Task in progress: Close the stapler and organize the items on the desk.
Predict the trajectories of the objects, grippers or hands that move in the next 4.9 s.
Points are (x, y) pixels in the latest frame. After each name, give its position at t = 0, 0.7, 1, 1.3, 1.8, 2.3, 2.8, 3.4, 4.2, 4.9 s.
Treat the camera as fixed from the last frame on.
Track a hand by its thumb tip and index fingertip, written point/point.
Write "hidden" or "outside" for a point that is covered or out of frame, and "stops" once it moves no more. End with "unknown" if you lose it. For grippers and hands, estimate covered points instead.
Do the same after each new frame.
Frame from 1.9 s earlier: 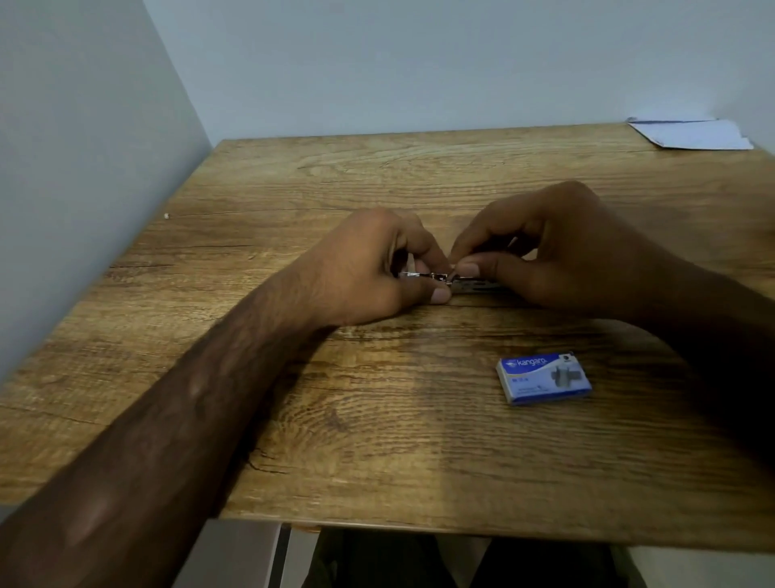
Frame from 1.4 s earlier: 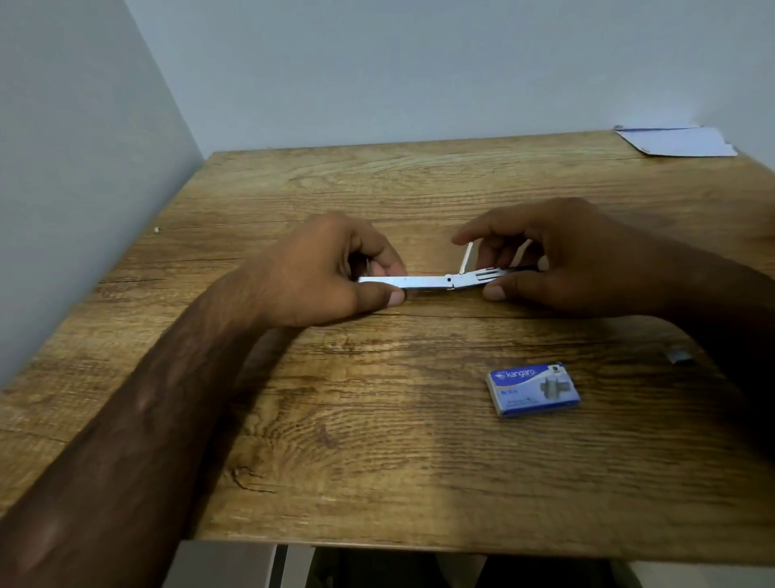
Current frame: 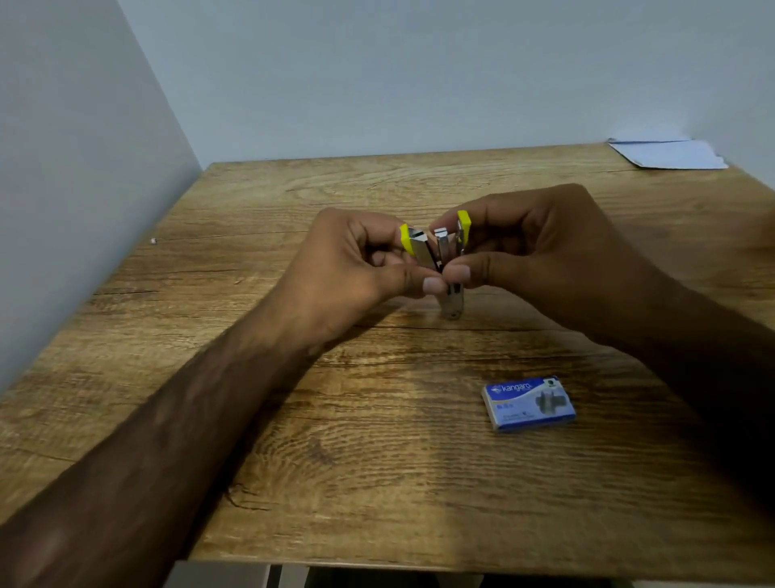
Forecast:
metal stapler with yellow tips: (443, 264) (444, 254) (438, 261) (421, 249) (427, 247) (430, 231) (447, 241) (447, 261) (455, 261) (439, 330)
left hand: (439, 287)/(427, 263) (433, 255)/(433, 235) (414, 240)/(423, 223) (391, 222)/(399, 199) (404, 228)/(408, 195) (399, 220)/(399, 189) (425, 247)/(429, 215) (447, 267)/(453, 243) (454, 268)/(434, 213) (453, 357)/(430, 318)
right hand: (452, 273)/(435, 231) (471, 236)/(447, 204) (481, 238)/(464, 214) (488, 252)/(473, 228) (479, 251)/(463, 251) (510, 237)/(482, 206) (483, 225)/(464, 185) (458, 258)/(443, 198) (468, 234)/(442, 204) (436, 309)/(435, 290)

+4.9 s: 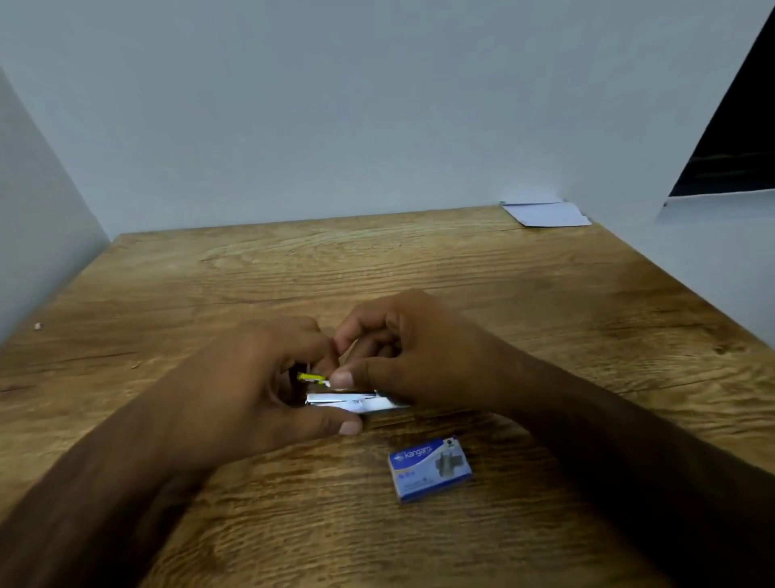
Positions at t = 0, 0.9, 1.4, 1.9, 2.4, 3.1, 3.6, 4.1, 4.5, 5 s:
metal stapler with yellow tips: (351, 398) hidden hidden (350, 407) (350, 407) (340, 419) (433, 325) (425, 318) stops
folded white paper: (546, 213) (546, 213) (544, 212) (491, 257) (380, 303) (376, 300) (368, 284) (369, 269) (381, 270) (388, 263)
left hand: (356, 430)/(333, 391) (552, 244)/(540, 207) (540, 236)/(522, 240) (474, 279)/(473, 270) (359, 340)/(360, 321) (347, 336)/(352, 331) (348, 311)/(343, 311) (355, 296)/(354, 295) (363, 297)/(357, 308) (362, 299)/(355, 306)
right hand: (341, 380)/(341, 359) (565, 243)/(572, 204) (559, 235)/(548, 221) (509, 274)/(495, 270) (403, 325)/(384, 316) (315, 439)/(307, 394) (403, 304)/(388, 323) (383, 254)/(379, 321) (381, 258)/(393, 313) (380, 259)/(390, 311)

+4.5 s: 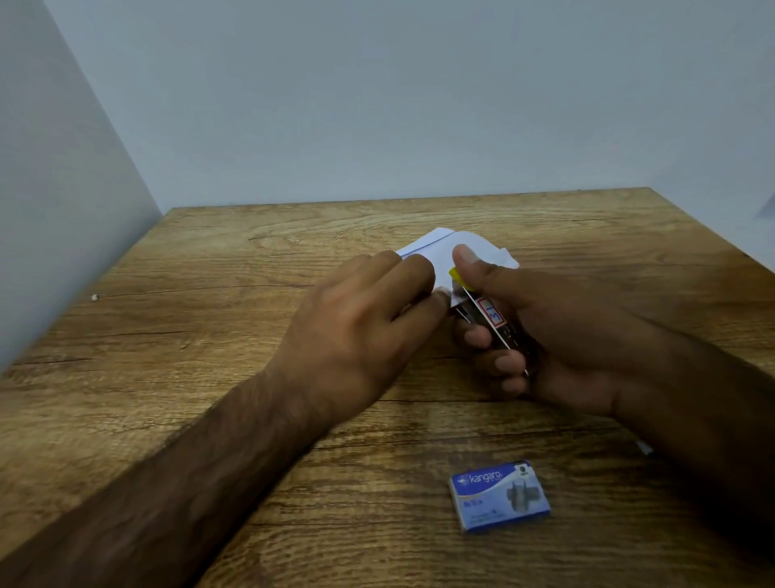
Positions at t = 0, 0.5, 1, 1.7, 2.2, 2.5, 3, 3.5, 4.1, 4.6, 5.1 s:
metal stapler with yellow tips: (489, 316) (491, 318) (489, 315) (407, 419) (404, 436) stops
folded white paper: (446, 259) (455, 252) (450, 247) (432, 267) (437, 272) (441, 295) (572, 274) (679, 246) (629, 198) (631, 205) (631, 205)
left hand: (427, 289)/(417, 300) (423, 291)/(415, 298) (408, 294)/(412, 298) (389, 287)/(390, 283) (402, 305)/(397, 300) (422, 333)/(421, 328) (557, 324)/(548, 307) (673, 281)/(643, 272) (620, 231)/(602, 232) (573, 270)/(568, 285) outside/(488, 471)
right hand: (451, 246)/(460, 310) (450, 247)/(458, 307) (450, 238)/(452, 303) (358, 487)/(359, 400) (376, 379)/(386, 354) (444, 344)/(434, 314) (565, 316)/(564, 293) (668, 273)/(667, 265) (648, 224)/(632, 213) (661, 290)/(628, 272) outside/(565, 463)

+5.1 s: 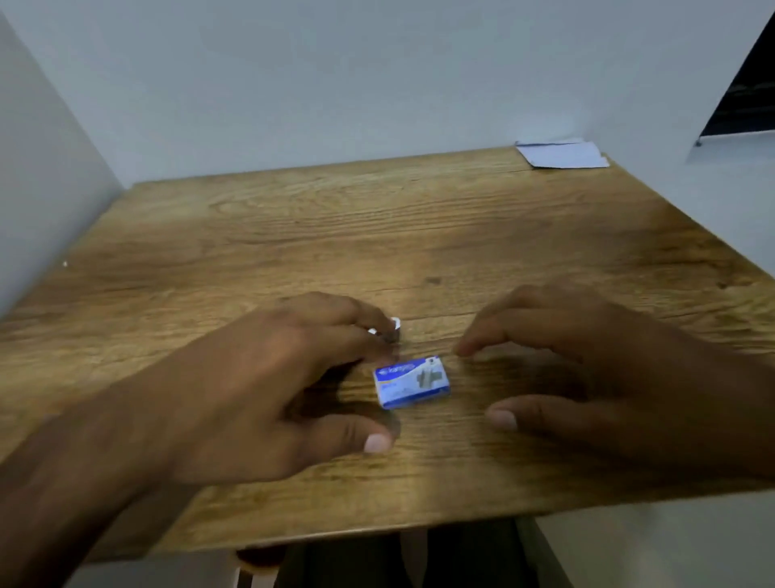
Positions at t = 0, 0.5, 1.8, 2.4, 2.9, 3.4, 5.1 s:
blue Kangaro staple box: (412, 381) (438, 392) (476, 406) (472, 406) (475, 407) (475, 407) (465, 403)
small strip of staples: hidden hidden hidden hidden hidden (559, 334) (429, 411)
left hand: (397, 432)/(398, 364) (350, 410)/(359, 393) (429, 448)/(423, 408) (424, 449)/(416, 408) (426, 443)/(419, 405) (425, 442)/(418, 404) (426, 443)/(418, 398)
right hand: (492, 418)/(450, 347) (446, 417)/(419, 378) (504, 437)/(470, 371) (524, 354)/(501, 327) (520, 333)/(506, 306) (548, 351)/(527, 311) (413, 490)/(387, 463)

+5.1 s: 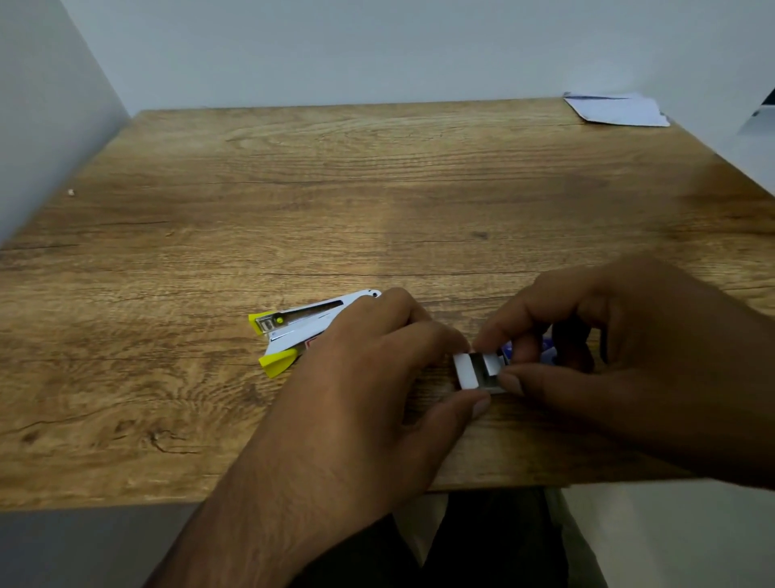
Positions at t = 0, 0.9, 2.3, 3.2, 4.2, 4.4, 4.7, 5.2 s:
metal stapler with yellow tips: (308, 325) (308, 325) (308, 325) (308, 325) (308, 325) (303, 326) (309, 328) (360, 237)
blue Kangaro staple box: (523, 359) (534, 367) (542, 366) (542, 364) (462, 304) (337, 289) (321, 303) (362, 217)
left hand: (489, 396)/(476, 350) (495, 395)/(486, 352) (500, 394)/(510, 365) (492, 380)/(498, 373) (300, 357)/(263, 295) (285, 369)/(260, 294) (314, 356)/(311, 295) (345, 246)/(350, 213)
right hand: (494, 442)/(455, 414) (571, 409)/(517, 329) (581, 403)/(524, 338) (578, 400)/(522, 340) (476, 348)/(445, 285) (359, 314)/(329, 277) (335, 312)/(303, 282) (385, 237)/(355, 202)

